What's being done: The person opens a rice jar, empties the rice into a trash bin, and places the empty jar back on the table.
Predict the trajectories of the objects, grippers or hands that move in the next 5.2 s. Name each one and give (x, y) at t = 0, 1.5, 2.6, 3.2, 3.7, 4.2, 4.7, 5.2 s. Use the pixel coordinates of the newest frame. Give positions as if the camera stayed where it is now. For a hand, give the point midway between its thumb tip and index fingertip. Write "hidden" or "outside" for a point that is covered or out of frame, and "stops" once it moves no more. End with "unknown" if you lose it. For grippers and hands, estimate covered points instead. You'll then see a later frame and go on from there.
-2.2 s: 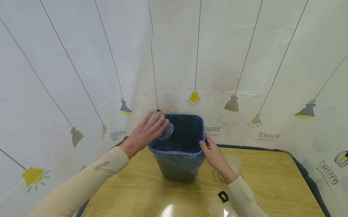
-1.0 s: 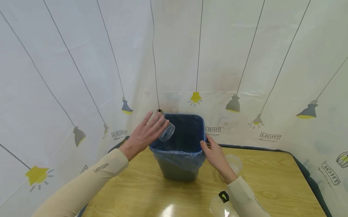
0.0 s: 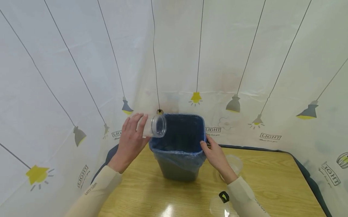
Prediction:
clear plastic rice jar: (152, 126) (129, 164) (135, 174) (135, 174) (138, 174) stops
left hand: (151, 125) (133, 161) (137, 170) (133, 168) (140, 162) (146, 164) (170, 173) (184, 181)
right hand: (202, 135) (202, 135) (202, 135) (203, 136) (213, 141) (228, 147) (230, 153) (225, 156)

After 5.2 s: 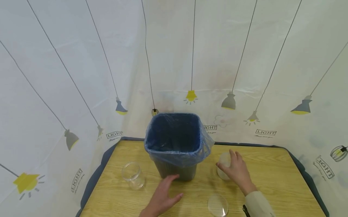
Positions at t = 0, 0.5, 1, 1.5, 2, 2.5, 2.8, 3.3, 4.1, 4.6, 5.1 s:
clear plastic rice jar: (226, 166) (226, 166) (227, 168) (226, 172) (223, 176) (217, 179) (216, 181) (215, 181) (212, 182) (210, 182) (205, 181)
clear round jar lid: (228, 160) (228, 160) (233, 161) (236, 166) (234, 169) (230, 173) (228, 174) (225, 176) (219, 176) (216, 175) (212, 175)
left hand: (181, 181) (186, 180) (191, 181) (198, 181) (212, 180) (214, 178) (215, 178) (215, 179) (212, 178) (210, 179) (205, 178)
right hand: (222, 154) (222, 154) (229, 154) (233, 157) (229, 161) (224, 163) (222, 165) (218, 166) (213, 166) (210, 166) (208, 165)

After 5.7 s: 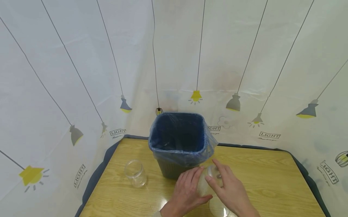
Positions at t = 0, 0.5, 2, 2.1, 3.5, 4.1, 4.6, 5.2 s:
right hand: (208, 164) (208, 163) (207, 168) (206, 169) (205, 168) (206, 168) (205, 170) (204, 173)

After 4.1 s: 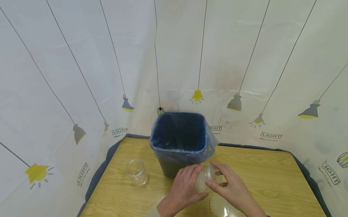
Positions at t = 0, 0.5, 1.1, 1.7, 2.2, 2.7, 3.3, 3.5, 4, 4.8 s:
right hand: (207, 168) (206, 169) (205, 172) (205, 177) (205, 179) (206, 166) (205, 170) (205, 172) (206, 177) (210, 167)

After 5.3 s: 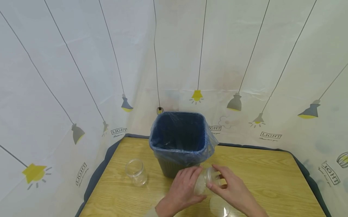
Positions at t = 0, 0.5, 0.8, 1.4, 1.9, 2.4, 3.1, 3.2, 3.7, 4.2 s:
clear round jar lid: (213, 179) (214, 181) (214, 182) (214, 181) (213, 181) (215, 183) (213, 183) (214, 182) (223, 177) (235, 179)
right hand: (208, 170) (207, 174) (208, 178) (210, 169) (206, 172) (206, 176) (209, 177) (209, 177) (219, 170) (229, 170)

